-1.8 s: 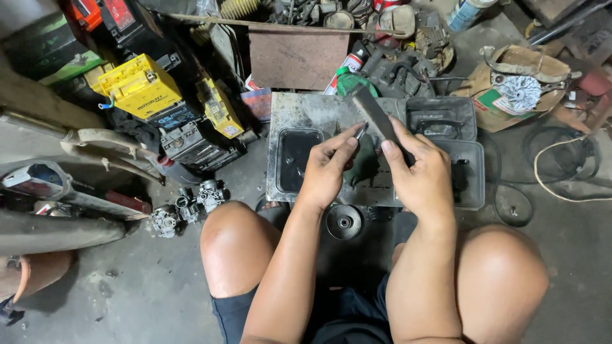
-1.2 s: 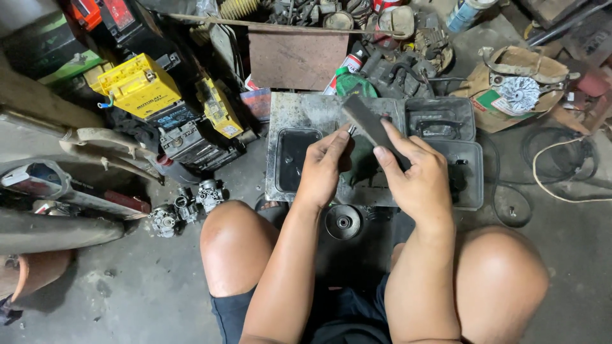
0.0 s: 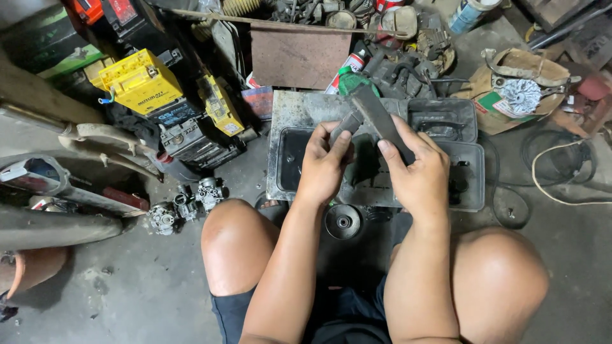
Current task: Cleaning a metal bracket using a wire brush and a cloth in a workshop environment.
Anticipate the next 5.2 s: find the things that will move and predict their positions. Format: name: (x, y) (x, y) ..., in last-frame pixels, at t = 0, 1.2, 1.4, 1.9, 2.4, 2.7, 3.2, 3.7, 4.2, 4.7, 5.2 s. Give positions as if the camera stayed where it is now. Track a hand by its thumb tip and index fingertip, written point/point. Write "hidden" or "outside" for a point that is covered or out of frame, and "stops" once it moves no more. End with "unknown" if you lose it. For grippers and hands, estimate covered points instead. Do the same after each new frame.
dark-handled wire brush: (381, 121) (380, 121) (370, 134) (365, 139) (367, 136) (377, 128) (368, 139) (373, 128) (374, 135) (363, 140) (372, 129)
left hand: (346, 134)/(349, 130) (345, 129)/(343, 120) (339, 127)/(338, 120) (336, 128)/(337, 119) (339, 128)/(339, 120) (345, 132)/(344, 124) (340, 132)/(341, 124) (341, 130)/(341, 121) (337, 129)/(339, 121) stops
right hand: (381, 143)/(390, 118) (382, 141)/(391, 118) (372, 152)/(379, 128) (368, 160)/(372, 136) (372, 154)/(377, 132) (378, 145)/(386, 123) (366, 159)/(372, 134) (374, 146)/(381, 121) (375, 156)/(381, 130) (362, 160)/(368, 133) (374, 149)/(382, 124)

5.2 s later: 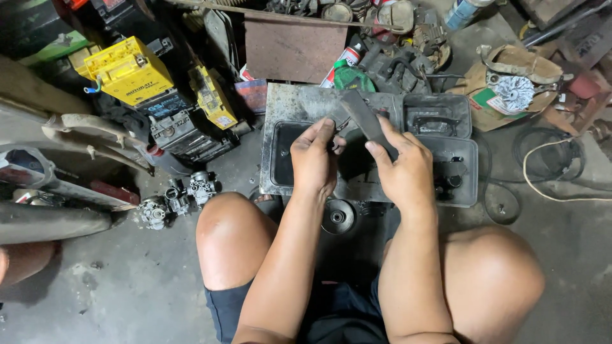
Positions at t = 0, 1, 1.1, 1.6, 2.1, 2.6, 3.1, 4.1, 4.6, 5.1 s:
dark-handled wire brush: (368, 124) (381, 116) (387, 114) (384, 124) (380, 121) (377, 121) (372, 128) (452, 110) (399, 121) (377, 128)
gray metal bracket (brake pad): (338, 117) (342, 113) (341, 112) (347, 117) (350, 121) (345, 119) (339, 118) (375, 131) (355, 123) (358, 127)
left hand: (329, 122)/(331, 119) (329, 121)/(331, 117) (329, 122)/(332, 116) (334, 123)/(337, 115) (337, 127)/(339, 122) (334, 127)/(337, 123) (325, 125)/(329, 122) (359, 132)/(362, 123) (352, 127)/(348, 125) (353, 129)/(349, 124)
right hand: (369, 144)/(378, 119) (382, 135)/(392, 112) (384, 134)/(397, 110) (387, 141)/(395, 120) (380, 141)/(393, 120) (374, 141)/(387, 119) (371, 146)/(382, 125) (417, 130)/(417, 124) (376, 135)/(380, 137) (376, 142)/(376, 115)

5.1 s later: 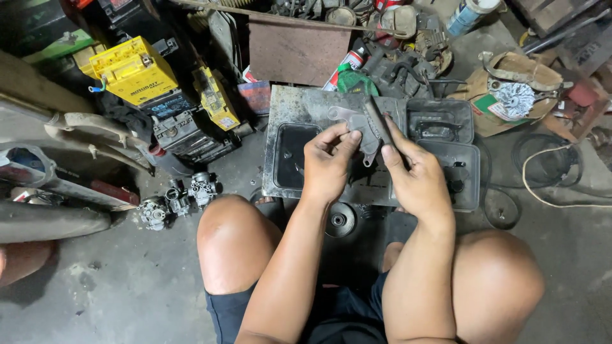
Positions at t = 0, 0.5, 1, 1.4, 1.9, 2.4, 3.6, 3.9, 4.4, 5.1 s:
dark-handled wire brush: (382, 132) (386, 142) (385, 140) (389, 136) (407, 112) (383, 142) (378, 142) (377, 142) (378, 133) (383, 134)
gray metal bracket (brake pad): (362, 131) (348, 123) (359, 133) (366, 133) (372, 135) (355, 130) (338, 121) (335, 119) (340, 122) (362, 135)
left hand: (358, 133)/(354, 128) (342, 126)/(341, 121) (358, 138)/(353, 134) (364, 140)/(357, 134) (371, 140)/(368, 137) (349, 133)/(347, 130) (333, 125)/(333, 123) (329, 122)/(326, 123) (335, 126)/(327, 130) (357, 137)/(356, 135)
right hand: (382, 146)/(382, 119) (386, 156)/(388, 132) (385, 153)/(389, 127) (389, 150)/(392, 124) (406, 139)/(416, 107) (385, 162)/(384, 131) (374, 162)/(376, 130) (371, 163)/(375, 133) (372, 152)/(378, 121) (379, 155)/(383, 121)

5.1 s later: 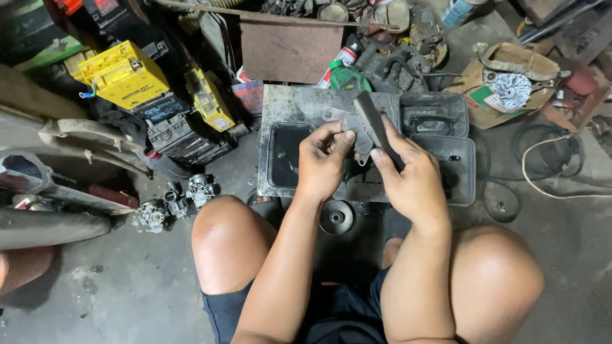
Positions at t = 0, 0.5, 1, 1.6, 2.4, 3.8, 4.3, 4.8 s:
dark-handled wire brush: (377, 129) (372, 138) (379, 135) (395, 121) (417, 118) (381, 125) (368, 130) (362, 131)
gray metal bracket (brake pad): (357, 130) (341, 122) (353, 129) (376, 143) (381, 146) (345, 120) (342, 120) (332, 115)
left hand: (352, 133)/(350, 130) (335, 125)/(335, 119) (345, 133)/(352, 124) (371, 150)/(377, 150) (383, 161)/(376, 132) (343, 125)/(342, 126) (337, 123)/(342, 129) (327, 120)/(335, 126)
right hand: (374, 150)/(377, 116) (369, 158)/(370, 126) (381, 160)/(383, 127) (389, 144)/(403, 108) (398, 133)/(401, 138) (378, 145)/(389, 118) (371, 147)/(374, 129) (365, 150)/(369, 134)

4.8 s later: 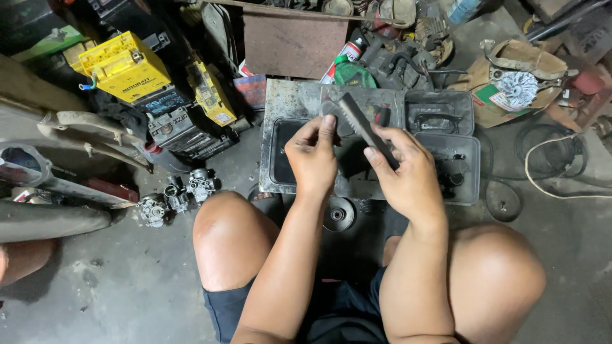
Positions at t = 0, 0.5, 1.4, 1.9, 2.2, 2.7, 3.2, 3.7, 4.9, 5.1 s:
dark-handled wire brush: (364, 129) (392, 115) (365, 106) (359, 110) (372, 114) stops
gray metal bracket (brake pad): (335, 113) (331, 119) (331, 120) (334, 123) (335, 125) (336, 127) (372, 121) hidden (463, 169) (463, 169)
left hand: (330, 118)/(337, 124) (318, 118)/(328, 128) (342, 125)/(332, 118) (332, 118)/(334, 117) (343, 124)/(336, 123) (326, 116)/(331, 127) (329, 113)/(330, 118) (348, 117)/(350, 115) (353, 122)/(357, 119) (354, 124)/(358, 121)
right hand: (367, 149)/(371, 132) (402, 129)/(389, 122) (362, 128)/(368, 106) (365, 132)/(369, 117) (364, 118)/(364, 126) (348, 143)/(349, 151) (393, 128)/(383, 136) (437, 133)/(429, 134) (470, 189)/(462, 197) (471, 187)/(467, 193)

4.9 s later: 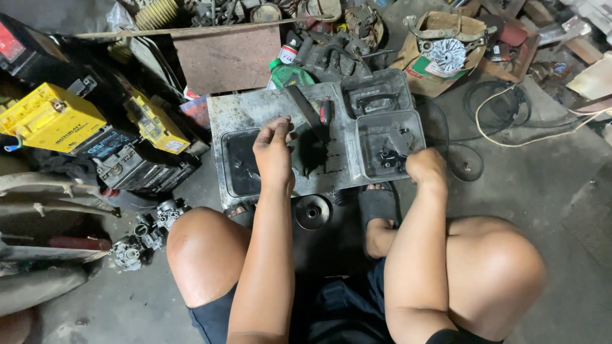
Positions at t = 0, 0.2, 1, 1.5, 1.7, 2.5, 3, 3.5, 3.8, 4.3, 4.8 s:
left hand: (283, 122)/(287, 118) (284, 123)/(288, 119) (291, 125)/(286, 116) (290, 138)/(302, 124) (273, 133)/(305, 120) (249, 154)/(235, 147) (265, 171)/(263, 164) (252, 172)/(256, 173) (250, 173)/(255, 175) (248, 167)/(254, 165) (242, 167)/(247, 156)
right hand: (418, 158)/(415, 167) (419, 155)/(420, 161) (355, 128)/(350, 131) (269, 150)/(265, 98) (280, 143)/(274, 91) (285, 184)/(295, 182) (280, 196)/(284, 196) (308, 160)/(308, 157) (305, 158)/(309, 155) (304, 160)/(312, 153) (301, 162)/(311, 158)

